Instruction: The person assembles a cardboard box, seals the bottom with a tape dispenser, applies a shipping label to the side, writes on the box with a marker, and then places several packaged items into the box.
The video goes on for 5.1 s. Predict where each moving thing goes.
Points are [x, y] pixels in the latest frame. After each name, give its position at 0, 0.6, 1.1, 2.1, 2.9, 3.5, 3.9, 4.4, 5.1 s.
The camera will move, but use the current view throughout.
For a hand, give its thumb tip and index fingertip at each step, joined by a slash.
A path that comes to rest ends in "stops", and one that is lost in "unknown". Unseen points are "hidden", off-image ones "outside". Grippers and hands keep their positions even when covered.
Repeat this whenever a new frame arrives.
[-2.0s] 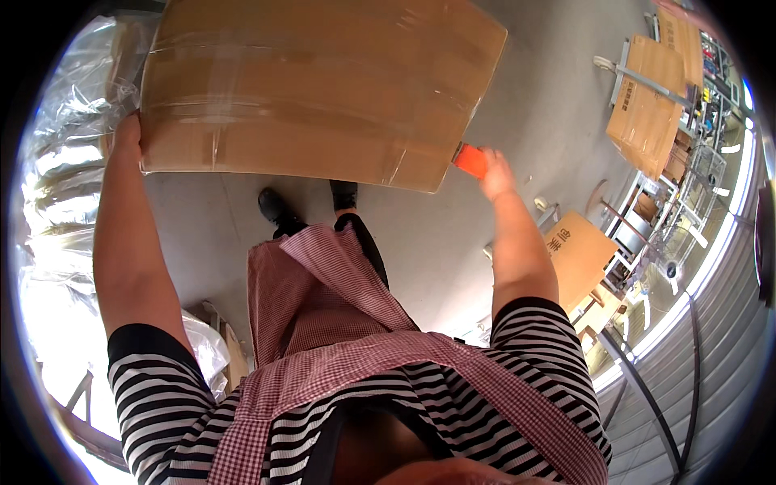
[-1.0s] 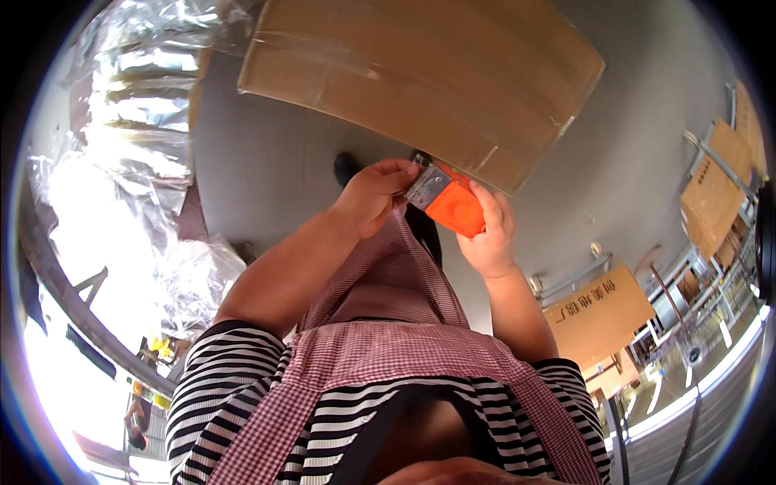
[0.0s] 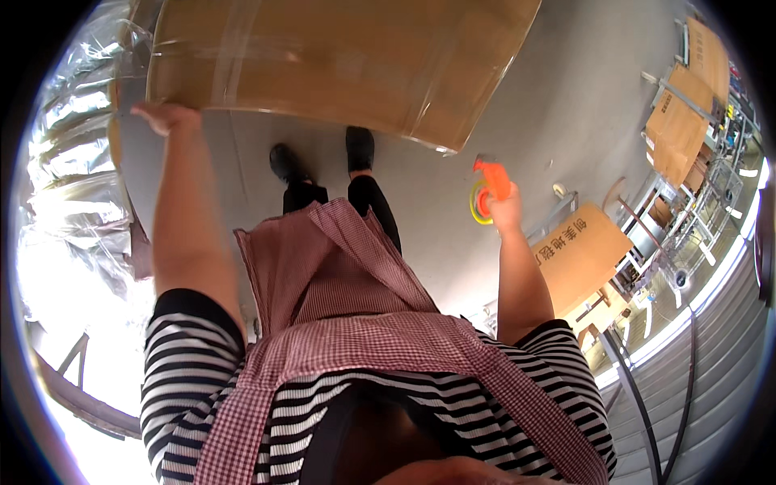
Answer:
large taped cardboard box: [339, 63] [346, 32] [313, 64] [443, 80] [251, 77] [377, 33] [506, 57] [415, 19] [429, 27]
orange tape dispenser: [489, 190] [479, 132] [480, 125] [514, 160] [391, 176] [480, 112] [430, 174] [468, 153] [441, 183]
left hand: [146, 100]/[157, 95] [254, 76]/[256, 75] [185, 169]/[178, 181] outside [127, 130]/[115, 158] [327, 75]/[336, 99] [498, 91]/[482, 110] [356, 76]/[336, 95] [486, 111]/[451, 133]
right hand: [492, 194]/[498, 180] [483, 141]/[487, 124] [489, 136]/[490, 118] [514, 173]/[528, 150] [393, 185]/[409, 162] [480, 126]/[490, 108] [429, 189]/[445, 168] [465, 164]/[477, 143] [443, 198]/[458, 167]

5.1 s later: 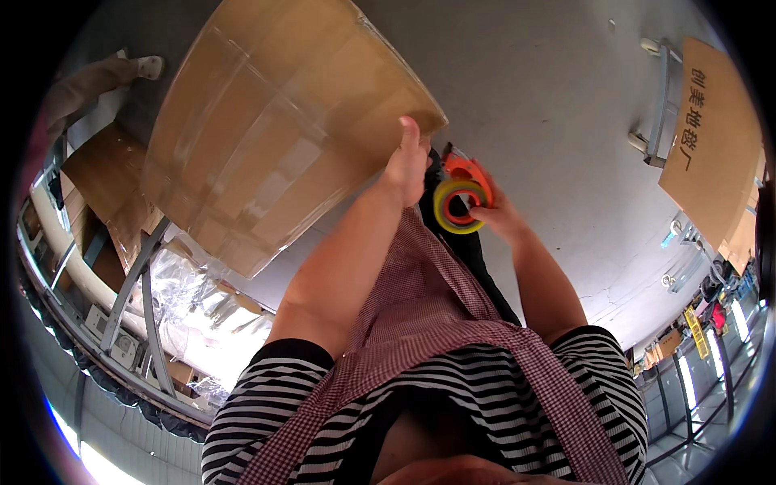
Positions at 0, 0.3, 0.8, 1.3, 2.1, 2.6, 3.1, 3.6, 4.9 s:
large taped cardboard box: [285, 127] [294, 126] [270, 142] [294, 80] [296, 86] [270, 74] [225, 302] [255, 339] [423, 409]
orange tape dispenser: [461, 196] [411, 181] [389, 29] [435, 229] [352, 229] [507, 71] [292, 241] [348, 281] [460, 427]
left hand: [401, 121]/[430, 141] [209, 210]/[213, 206] [312, 231]/[343, 220] [325, 134]/[373, 147] [238, 158]/[225, 161] [336, 204]/[319, 207] [360, 294]/[368, 284] [303, 326]/[295, 324] [452, 366]/[439, 364]
right hand: [471, 211]/[472, 162] [412, 201]/[431, 163] [403, 15]/outside [448, 244]/[440, 201] [377, 224]/[348, 197] [516, 90]/[511, 60] [323, 236]/[298, 212] [368, 272]/[355, 257] [468, 420]/[466, 414]

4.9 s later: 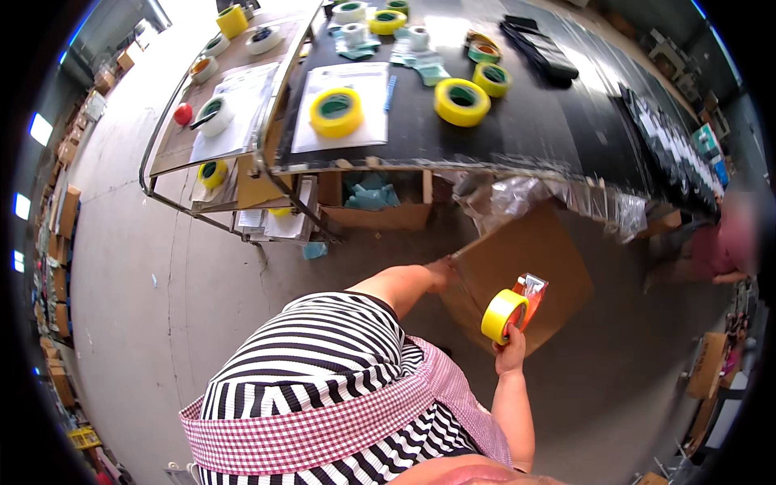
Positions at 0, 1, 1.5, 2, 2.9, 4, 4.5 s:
large taped cardboard box: [521, 267] [571, 265] stops
orange tape dispenser: [512, 309] [180, 145] stops
black marker: [204, 120] [204, 120] [192, 147] [420, 275] [559, 194] [378, 111] [383, 110]
black marker cap: hidden hidden hidden hidden [381, 163] [340, 79] [335, 71]
yellow tape roll: [336, 113] [336, 113] [336, 113] [336, 113] [336, 113] [357, 154] [354, 142]
left hand: [444, 286]/[460, 277] [267, 298]/[271, 289] [269, 238]/[279, 227] [403, 282]/[406, 287] [385, 172]/[373, 166] [343, 94]/[338, 88] [345, 82]/[337, 79]
right hand: [512, 326]/[505, 322] [186, 151]/[192, 141] [212, 139]/[219, 138] [390, 292]/[403, 300] [560, 191]/[554, 189] [366, 124]/[374, 104] [367, 119]/[382, 104]

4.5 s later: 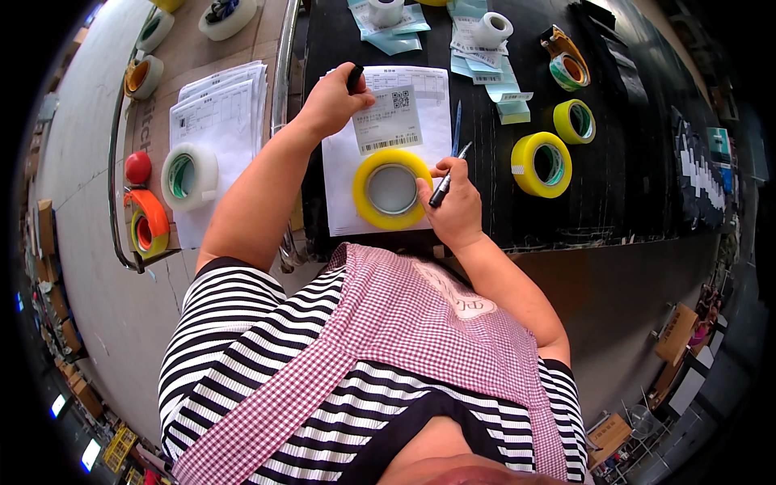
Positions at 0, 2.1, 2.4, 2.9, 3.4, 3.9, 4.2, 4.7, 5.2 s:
black marker: [447, 179] [604, 361] [565, 352] [560, 338] [550, 333] [534, 316] [532, 310] [531, 313] [522, 307]
black marker cap: [354, 78] [594, 298] [569, 306] [539, 314] [539, 292] [524, 281] [525, 282] [521, 289] [515, 294]
white shipping label: [387, 119] [594, 343] [566, 337] [551, 329] [544, 318] [527, 302] stops
left hand: [372, 99]/[358, 91] [590, 312]/[590, 303] [488, 229]/[487, 221] [534, 326]/[542, 314] [540, 311]/[539, 298] [522, 295]/[522, 283] [521, 293]/[525, 281] [516, 292]/[525, 285] [508, 300]/[517, 288]
right hand: [421, 185]/[444, 165] [595, 352]/[605, 362] [556, 352]/[565, 352] [552, 338]/[562, 336] [544, 323]/[552, 326] [526, 307]/[536, 312] [524, 301]/[535, 306] [525, 308]/[535, 307] [517, 308]/[526, 306]

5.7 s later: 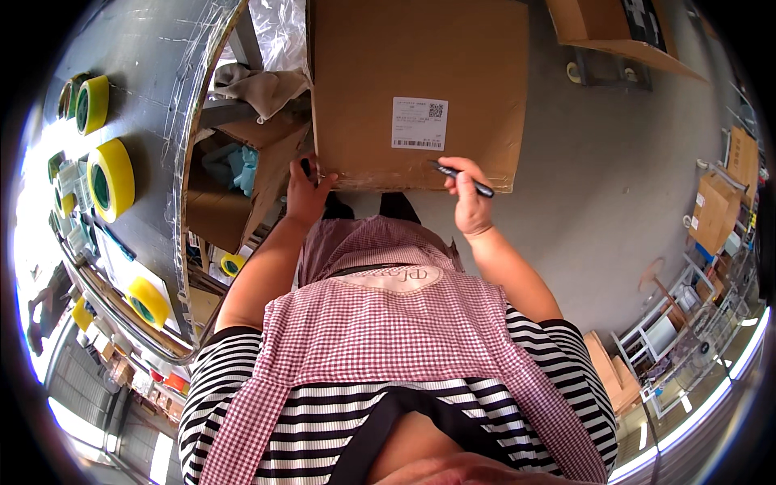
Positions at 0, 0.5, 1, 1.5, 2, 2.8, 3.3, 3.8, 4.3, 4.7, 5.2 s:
large taped cardboard box: [418, 93] [399, 120] [379, 135] [390, 128] [393, 129] [395, 131] [399, 130] stops
black marker: [463, 179] [374, 185] [377, 185] [388, 189] [413, 187] [398, 195] [416, 192] [410, 192] [418, 195] [434, 191] [433, 191]
left hand: [333, 174]/[310, 159] [332, 168]/[321, 161] stops
right hand: [456, 172]/[444, 160] [365, 186]/[368, 177] [367, 186]/[370, 179] [379, 187]/[384, 182] [401, 182]/[408, 178] [389, 190]/[395, 185] [402, 188]/[410, 184] [401, 187]/[408, 184] [409, 187]/[416, 185] [423, 183]/[430, 181] [426, 185]/[433, 183]

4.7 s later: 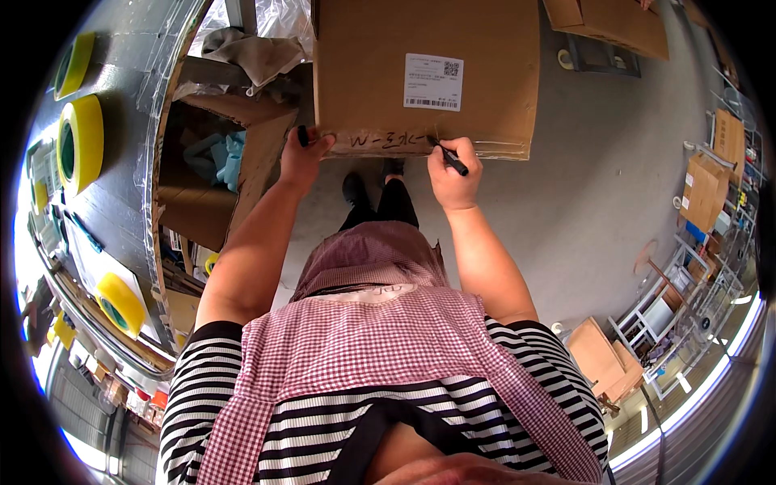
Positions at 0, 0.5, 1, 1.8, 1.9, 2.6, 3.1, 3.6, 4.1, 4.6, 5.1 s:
black marker: [450, 158] [449, 159] [448, 164] [449, 163] [454, 163] [470, 163] [476, 157] [475, 155] [474, 162] [478, 160] [491, 157]
right hand: [437, 149]/[445, 147] [440, 153]/[449, 149] [438, 157]/[447, 153] [439, 157]/[448, 153] [442, 157]/[451, 153] [458, 155]/[466, 153] [464, 148]/[471, 144] [461, 150]/[470, 145] [463, 153]/[471, 151] [469, 153]/[477, 151] [479, 150]/[486, 147]

